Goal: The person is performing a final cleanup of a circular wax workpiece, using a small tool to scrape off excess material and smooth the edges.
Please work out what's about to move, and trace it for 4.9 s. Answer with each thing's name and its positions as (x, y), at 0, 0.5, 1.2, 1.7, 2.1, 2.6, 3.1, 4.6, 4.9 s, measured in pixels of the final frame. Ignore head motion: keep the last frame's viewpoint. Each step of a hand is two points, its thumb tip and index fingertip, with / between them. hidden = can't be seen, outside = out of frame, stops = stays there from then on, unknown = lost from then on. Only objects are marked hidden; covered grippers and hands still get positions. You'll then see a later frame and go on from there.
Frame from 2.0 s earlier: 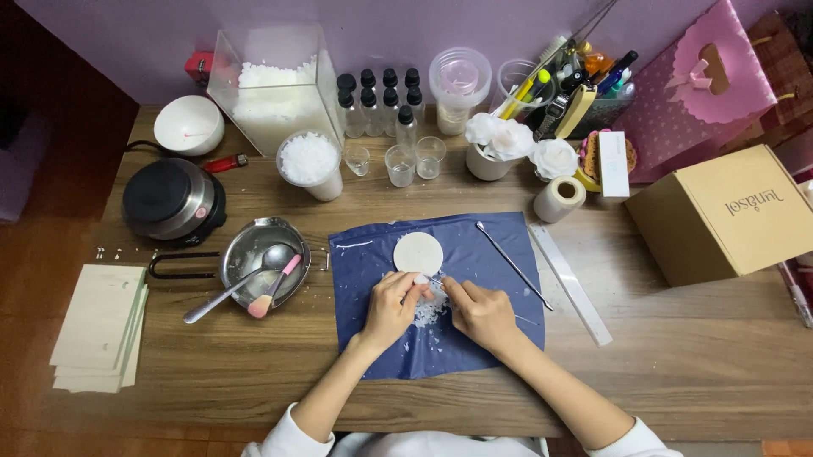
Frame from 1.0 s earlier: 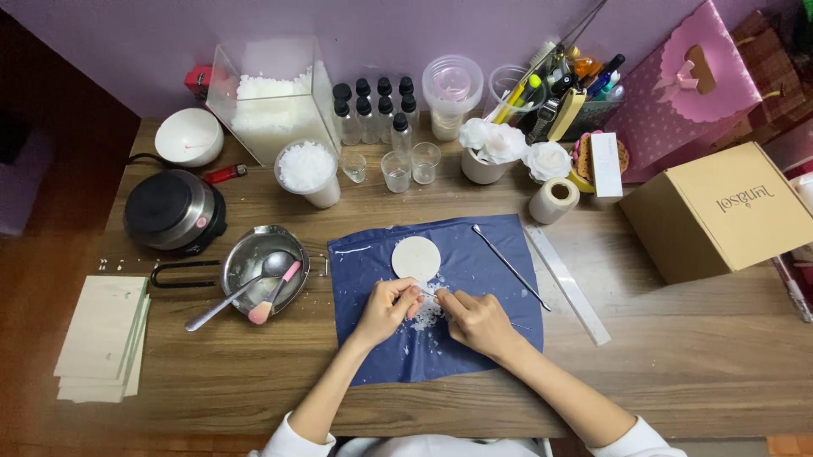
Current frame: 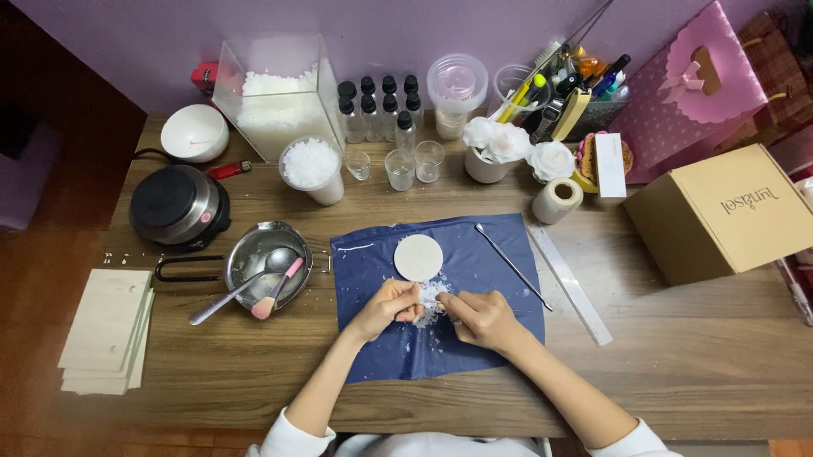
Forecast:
small white wax piece: (422, 296) (413, 271) (417, 275) (426, 281) (426, 286) (427, 291) (428, 288) (429, 282) (424, 282)
thin metal scraping tool: (438, 301) (448, 296) (454, 289) (450, 287) (445, 289) (442, 295) (441, 295) (447, 287) (443, 287)
left hand: (422, 287)/(419, 313) (411, 267)/(423, 276) (417, 273)/(427, 286) (431, 285)/(436, 290) (432, 286)/(435, 296) (428, 288)/(423, 310) (427, 287)/(428, 306) (432, 286)/(433, 288) (428, 285)/(430, 286)
right hand: (454, 302)/(437, 300) (441, 299)/(457, 300) (440, 297)/(476, 299) (452, 283)/(449, 282) (455, 295)/(449, 293) (454, 300)/(446, 300) (449, 299)/(442, 301) (453, 286)/(450, 291) (454, 294)/(450, 301)

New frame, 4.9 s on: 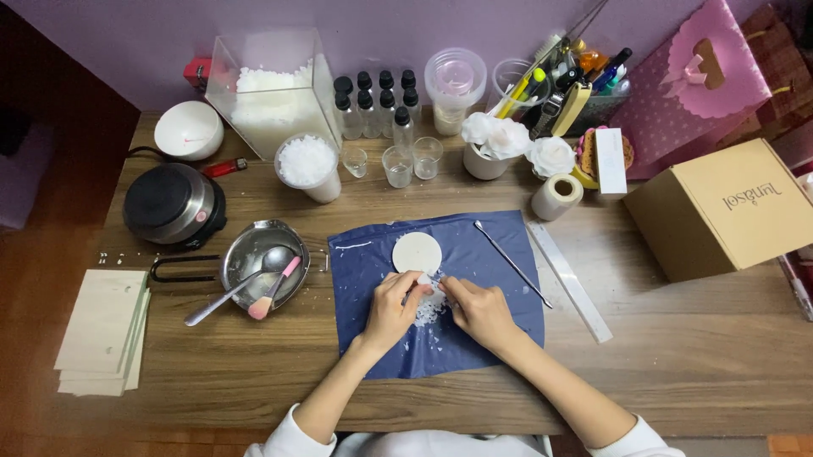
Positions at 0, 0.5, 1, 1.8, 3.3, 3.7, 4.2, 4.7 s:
small white wax piece: (423, 279) (426, 283) (426, 286) (429, 289) (432, 293) (414, 269) stops
thin metal scraping tool: (442, 284) (440, 288) (438, 291) (440, 296) (442, 303) (442, 297) (439, 277) (437, 275)
left hand: (426, 282)/(429, 284) (430, 284)/(429, 294) (433, 285)/(425, 303) (429, 289)/(427, 310) (433, 295)/(432, 304) (408, 269)/(419, 264) (410, 268)/(416, 263) (424, 277)/(426, 261)
right hand: (453, 291)/(449, 298) (457, 301)/(448, 304) (456, 306)/(452, 310) (458, 306)/(443, 307) (447, 306)/(444, 305) (446, 295)/(446, 296) (448, 287)/(434, 267) (456, 289)/(441, 273)

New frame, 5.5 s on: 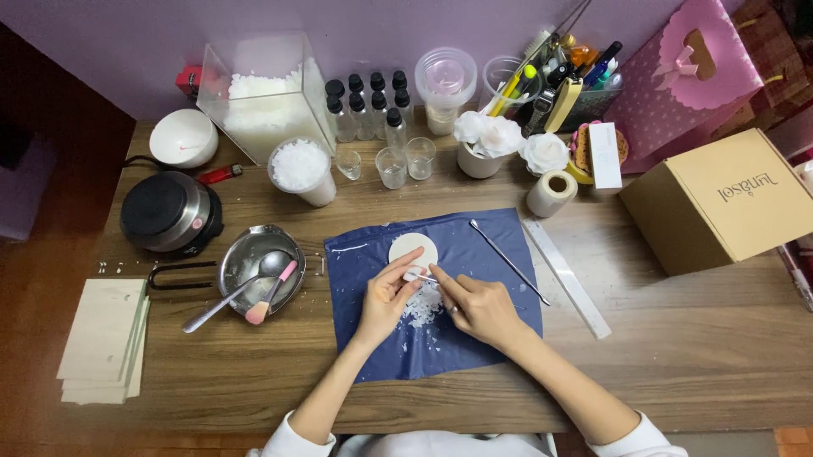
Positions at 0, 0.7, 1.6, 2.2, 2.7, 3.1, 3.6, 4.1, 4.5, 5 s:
small white wax piece: (412, 273) (406, 276) (409, 282) (408, 290) (393, 271) (395, 274) (395, 280) (399, 291) (409, 296) (410, 284)
thin metal scraping tool: (432, 279) (430, 281) (431, 289) (427, 298) (429, 284) (435, 285) (436, 284) (439, 280) (438, 279) (439, 269)
left hand: (423, 280)/(427, 268) (414, 277)/(415, 274) (416, 281)/(410, 300) (415, 293)/(408, 312) (405, 278)/(409, 275) (403, 277)/(413, 280) (400, 286)/(410, 286) (407, 300)/(412, 288) (418, 303)/(421, 293) (419, 289)/(414, 285)
right hand: (447, 292)/(432, 269) (461, 298)/(432, 275) (454, 303)/(432, 287) (443, 306)/(422, 296) (445, 298)/(433, 289) (446, 288)/(449, 296) (445, 286)/(453, 299) (444, 281)/(458, 298) (445, 281)/(460, 298) (450, 277)/(450, 280)

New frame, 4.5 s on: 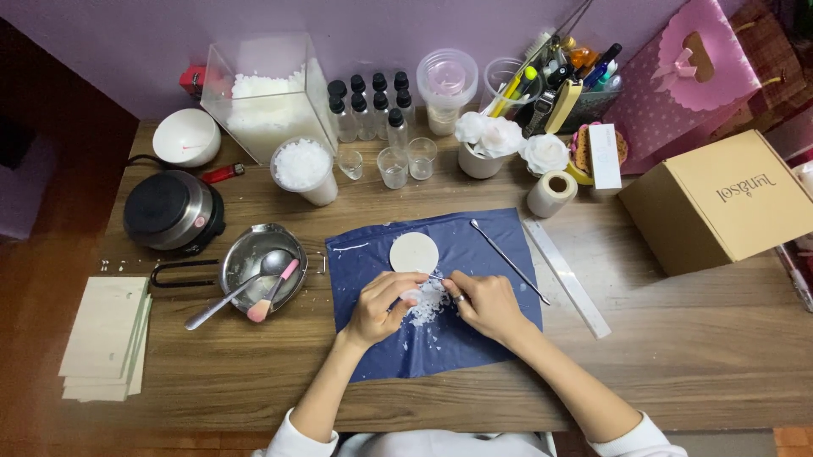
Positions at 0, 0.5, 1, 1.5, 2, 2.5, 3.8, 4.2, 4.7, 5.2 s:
small white wax piece: (410, 294) (411, 283) (408, 273) (411, 273) (410, 276) (407, 278) (412, 288) (414, 287) (411, 276) (409, 276)
thin metal scraping tool: (440, 278) (440, 268) (432, 275) (436, 277) (433, 284) (430, 286) (432, 294) (434, 298) (438, 282) (436, 280)
left hand: (419, 301)/(422, 291) (420, 288)/(415, 284) (419, 277)/(413, 282) (417, 278)/(414, 273) (416, 277)/(418, 289) (414, 277)/(411, 299) (411, 283)/(407, 304) (412, 274)/(412, 302) (411, 277)/(419, 291) (413, 280)/(420, 284)
right hand: (446, 280)/(460, 297) (451, 276)/(451, 279) (449, 285)/(441, 279) (448, 282)/(442, 279) (453, 296)/(440, 291) (450, 298)/(437, 298) (443, 300)/(435, 297) (443, 301)/(435, 297) (446, 286)/(458, 295) (445, 282)/(461, 296)

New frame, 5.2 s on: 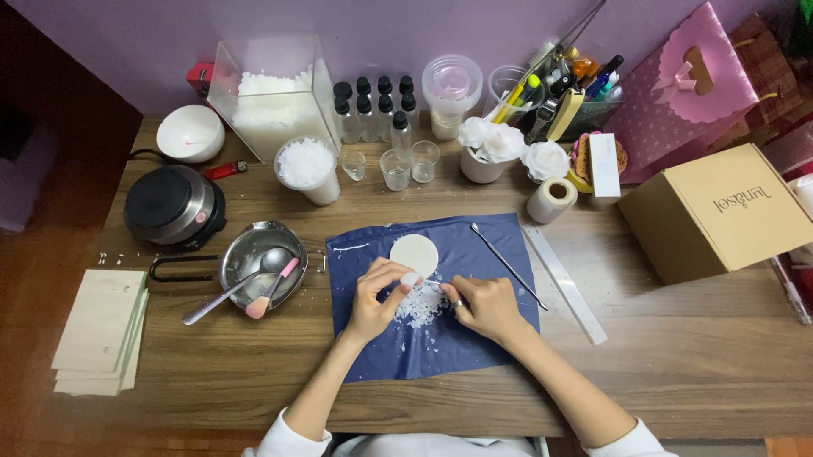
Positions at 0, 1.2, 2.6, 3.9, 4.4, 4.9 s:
thin metal scraping tool: (436, 283) (435, 283) (433, 292) (438, 286) (433, 292) (433, 300)
left hand: (413, 281)/(419, 286) (422, 281)/(421, 281) (423, 286)/(416, 309) (424, 287)/(421, 287) (420, 287)/(415, 295) (415, 286)/(407, 307)
right hand: (444, 285)/(460, 300) (446, 289)/(440, 286) (442, 298)/(440, 300) (445, 290)/(441, 291) (442, 296)/(441, 296) (440, 302)/(440, 305)

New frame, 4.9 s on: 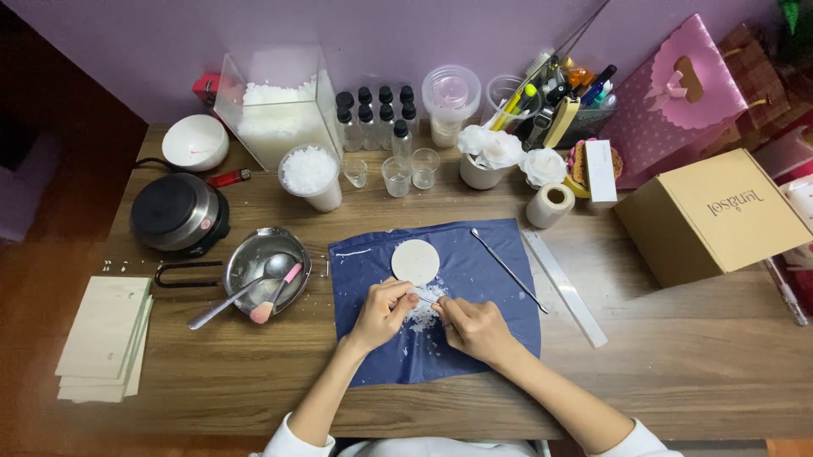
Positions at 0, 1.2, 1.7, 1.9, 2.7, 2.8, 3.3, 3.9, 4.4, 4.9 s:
small white wax piece: (418, 292) (405, 275) (412, 277) (412, 278) (413, 281) (407, 277) (414, 277) (414, 280) (423, 289) (421, 287)
thin metal scraping tool: (434, 305) (434, 294) (434, 288) (435, 286) (437, 285) (434, 284) (438, 286) (435, 285) (439, 276) (439, 277)
left hand: (417, 291)/(409, 312) (413, 276)/(411, 286) (418, 278)/(422, 286) (421, 281)/(415, 288) (418, 281)/(422, 287) (411, 277)/(416, 285) (418, 280)/(416, 286) (423, 285)/(419, 288) (432, 297)/(417, 307) (427, 293)/(422, 295)
right hand: (442, 307)/(441, 309) (442, 298)/(445, 305) (441, 294)/(437, 292) (443, 292)/(438, 291) (448, 287)/(447, 292) (448, 287)/(447, 293) (448, 288)/(448, 293) (447, 290)/(438, 293) (453, 284)/(445, 281) (454, 285)/(446, 280)

